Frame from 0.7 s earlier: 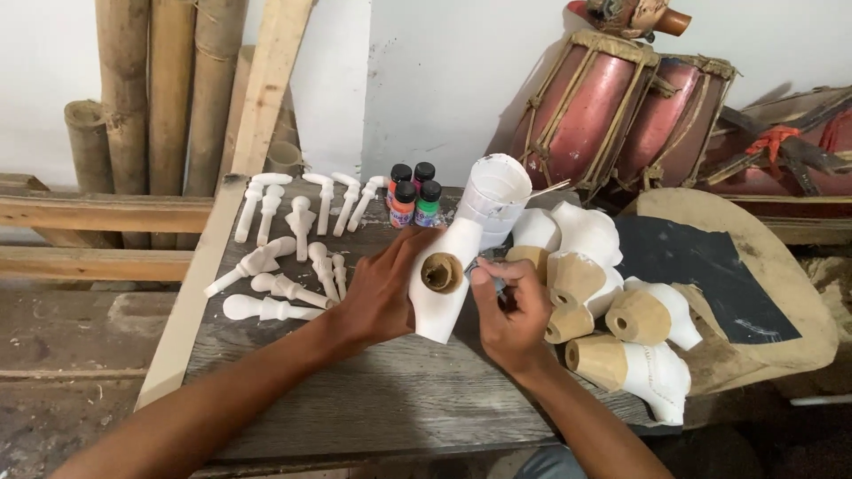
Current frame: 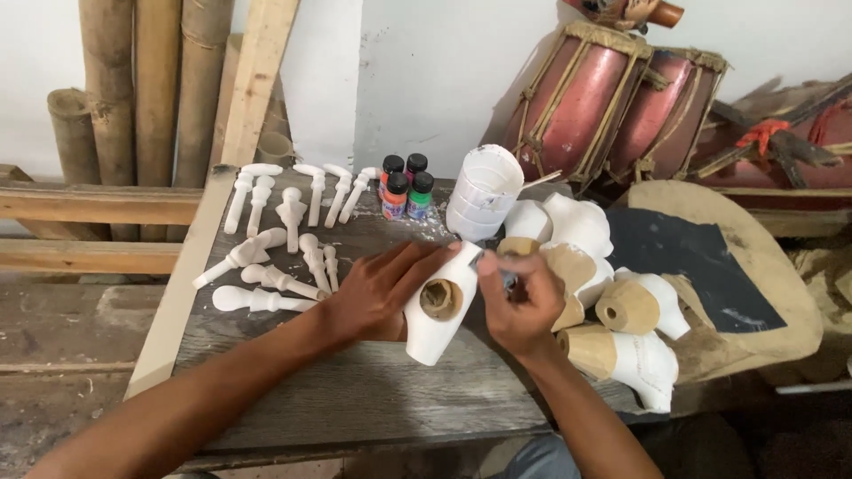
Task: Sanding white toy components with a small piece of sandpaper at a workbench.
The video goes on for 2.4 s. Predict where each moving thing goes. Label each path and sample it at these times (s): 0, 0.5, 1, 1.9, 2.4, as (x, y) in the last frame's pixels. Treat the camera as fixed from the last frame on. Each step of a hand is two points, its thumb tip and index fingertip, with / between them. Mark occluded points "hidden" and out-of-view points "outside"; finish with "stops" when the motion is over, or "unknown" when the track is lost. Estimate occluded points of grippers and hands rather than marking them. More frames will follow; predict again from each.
white wooden puppet torso with a hole: (441, 303) (435, 281) (434, 274) (441, 295) (433, 276)
small gray piece of sandpaper: (487, 261) (469, 268) (440, 311) (495, 256) (419, 330)
left hand: (447, 289)/(462, 245) (437, 285)/(446, 227) (432, 289)/(447, 225) (429, 292)/(459, 241) (433, 292)/(444, 231)
right hand: (491, 258)/(494, 268) (468, 271)/(472, 272) (439, 312)/(441, 306) (499, 253)/(500, 253) (422, 332)/(419, 329)

